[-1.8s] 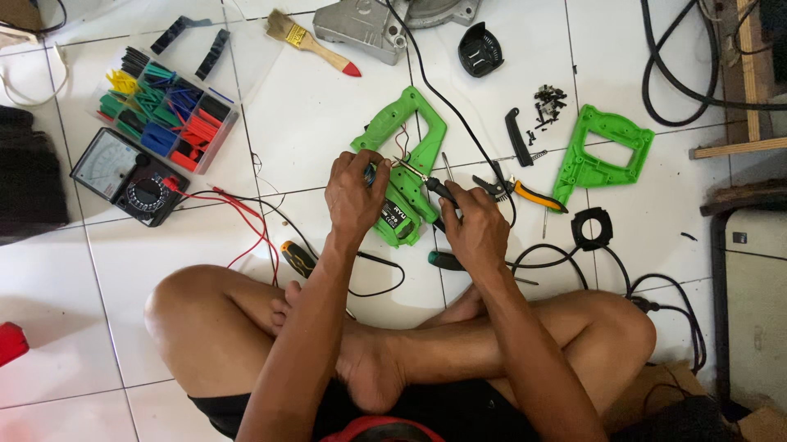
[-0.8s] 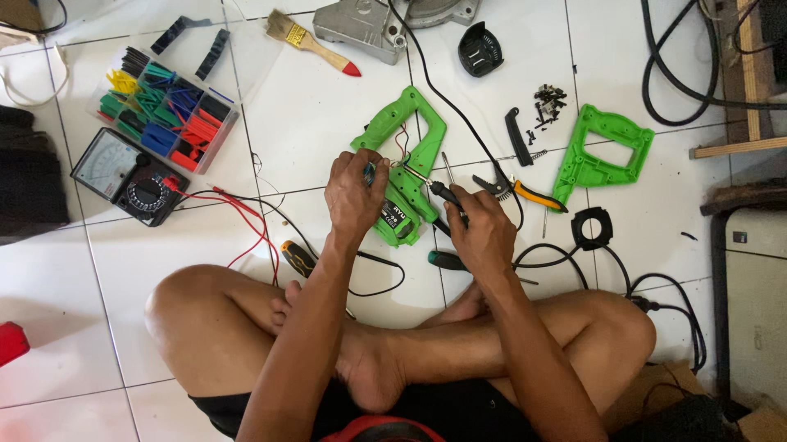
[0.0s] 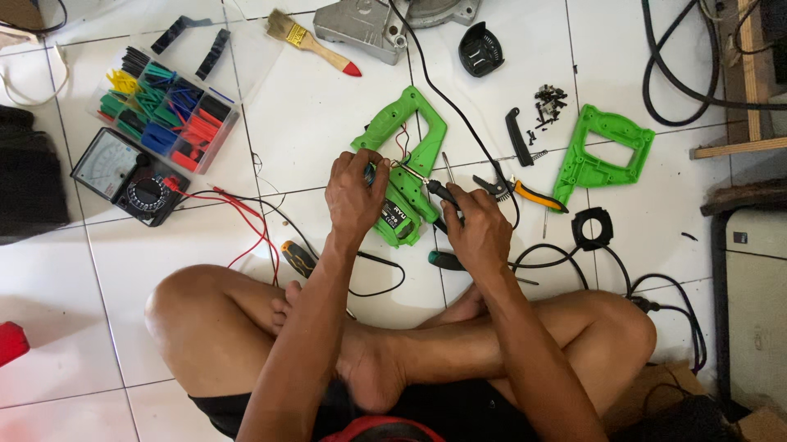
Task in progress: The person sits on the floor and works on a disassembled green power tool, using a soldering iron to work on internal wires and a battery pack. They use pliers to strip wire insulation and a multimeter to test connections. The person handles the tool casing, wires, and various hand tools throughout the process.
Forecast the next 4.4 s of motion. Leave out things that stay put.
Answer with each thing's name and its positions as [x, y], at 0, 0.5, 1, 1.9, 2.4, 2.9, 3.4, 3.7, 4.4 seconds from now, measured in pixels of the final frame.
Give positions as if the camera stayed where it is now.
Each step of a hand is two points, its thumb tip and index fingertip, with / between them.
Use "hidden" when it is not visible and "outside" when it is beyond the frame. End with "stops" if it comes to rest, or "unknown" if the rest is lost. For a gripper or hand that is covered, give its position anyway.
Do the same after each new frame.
black soldering iron: [440, 190] [439, 188] [446, 192] [442, 192] [445, 191] [442, 191] [447, 189] [452, 182] [465, 174]
blue solder wire spool: [369, 173] [370, 173] [368, 173] [369, 174] [369, 174] [369, 174] [368, 172] [367, 173] [328, 170]
left hand: [385, 162]/[378, 166] [385, 162]/[378, 167] [385, 163]/[379, 166] [385, 164]/[378, 166] [385, 163]/[379, 166] [385, 162]/[378, 166] [385, 162]/[378, 166] [384, 163]/[378, 166] [343, 152]/[341, 158]
right hand: [444, 202]/[449, 187] [444, 200]/[447, 184] [450, 202]/[454, 188] [447, 203]/[450, 187] [448, 202]/[454, 187] [446, 202]/[450, 187] [450, 202]/[455, 185] [456, 194]/[461, 177] [469, 186]/[476, 171]

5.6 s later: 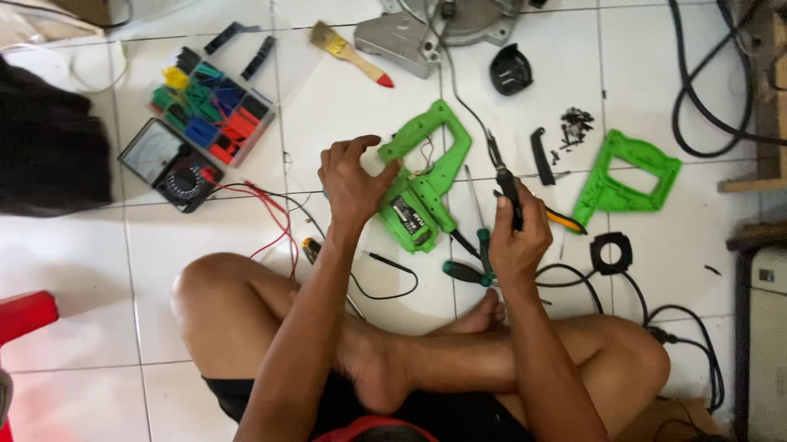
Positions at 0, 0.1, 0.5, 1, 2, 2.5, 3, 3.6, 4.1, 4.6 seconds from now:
black soldering iron: [505, 180] [509, 180] [516, 181] [514, 180] [462, 152] [459, 152] [456, 148] [471, 158] [464, 156] [459, 150]
clear organizer box of heat-shrink tubing: [211, 108] [211, 108] [211, 108] [211, 108] [211, 108] [211, 108] [211, 108] [211, 108] [211, 108] [231, 121]
thin internal tool wires: [427, 155] [427, 155] [433, 153] [434, 152] [429, 159] [431, 157] [432, 155] [441, 163] [430, 161] [423, 157]
left hand: [396, 162]/[375, 142] [418, 177]/[405, 144] [429, 175]/[431, 169] [436, 162]/[433, 162] [425, 161]/[419, 163] [434, 166]/[425, 165] [435, 152]/[427, 153] [325, 164]/[320, 158] [231, 161]/[229, 160] [269, 171]/[269, 176]
right hand: [508, 196]/[514, 182] [512, 198]/[517, 183] [518, 199]/[524, 183] [515, 196]/[521, 181] [431, 176]/[448, 174] [433, 173]/[448, 173] [433, 171]/[449, 171] [434, 178]/[451, 177] [433, 179]/[452, 181] [427, 172]/[444, 175]

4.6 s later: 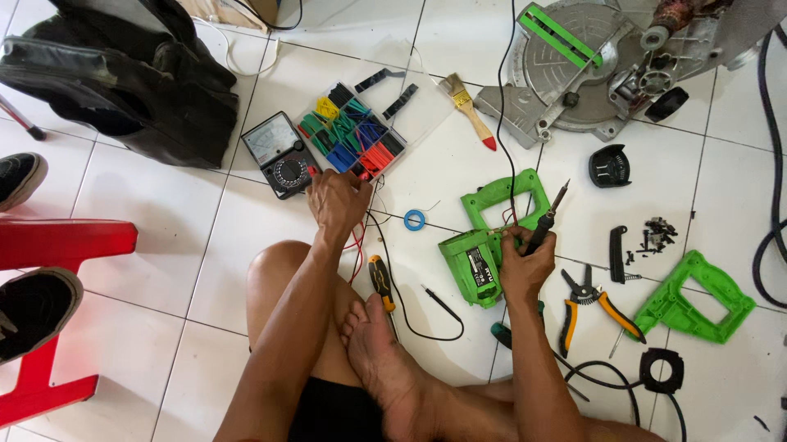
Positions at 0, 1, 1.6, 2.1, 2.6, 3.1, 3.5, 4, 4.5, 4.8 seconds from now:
left hand: [363, 186]/[360, 190] [351, 163]/[347, 159] [352, 166]/[346, 163] [358, 165]/[354, 160] [366, 159]/[368, 153] [361, 125]/[360, 121] [360, 110]/[357, 118] [362, 122]/[356, 121] [358, 133]/[357, 128] [357, 134]/[355, 129]

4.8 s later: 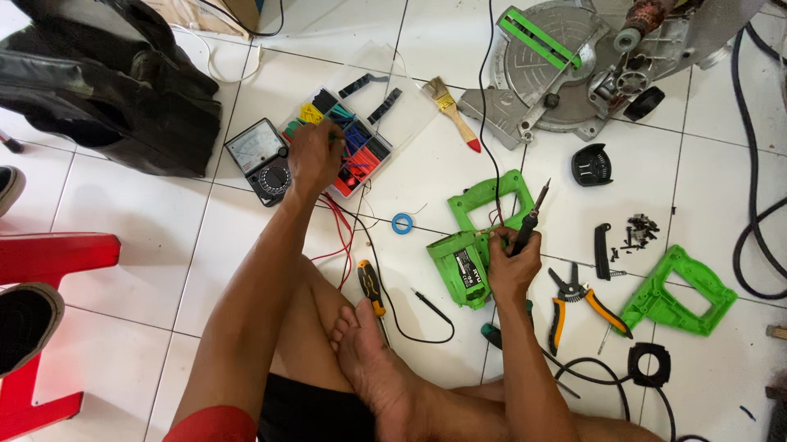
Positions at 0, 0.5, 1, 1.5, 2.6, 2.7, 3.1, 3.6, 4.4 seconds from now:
left hand: [341, 142]/[339, 137] [338, 149]/[339, 145] [339, 153]/[339, 148] [338, 164]/[340, 159] [319, 111]/[318, 105] [324, 112]/[323, 108] [336, 125]/[334, 121] [335, 121]/[330, 121] [357, 185]/[351, 164]

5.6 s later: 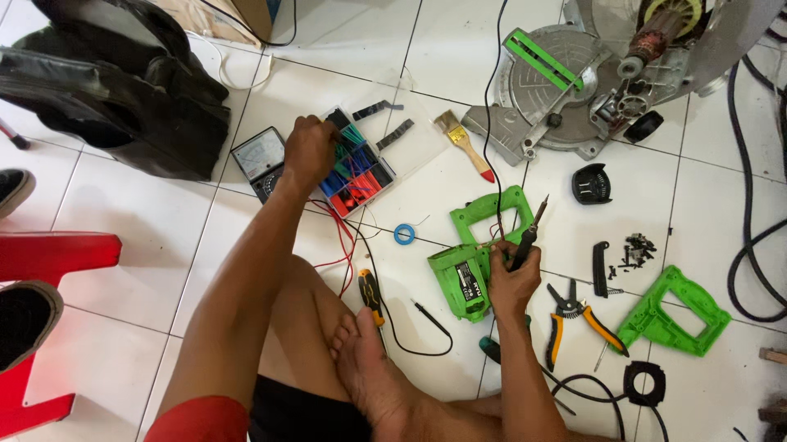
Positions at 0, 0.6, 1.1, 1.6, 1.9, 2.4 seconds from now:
left hand: [329, 137]/[333, 137] [345, 127]/[348, 130] [347, 134]/[350, 132] [337, 129]/[338, 124] [335, 135]/[335, 131] [342, 136]/[342, 135]

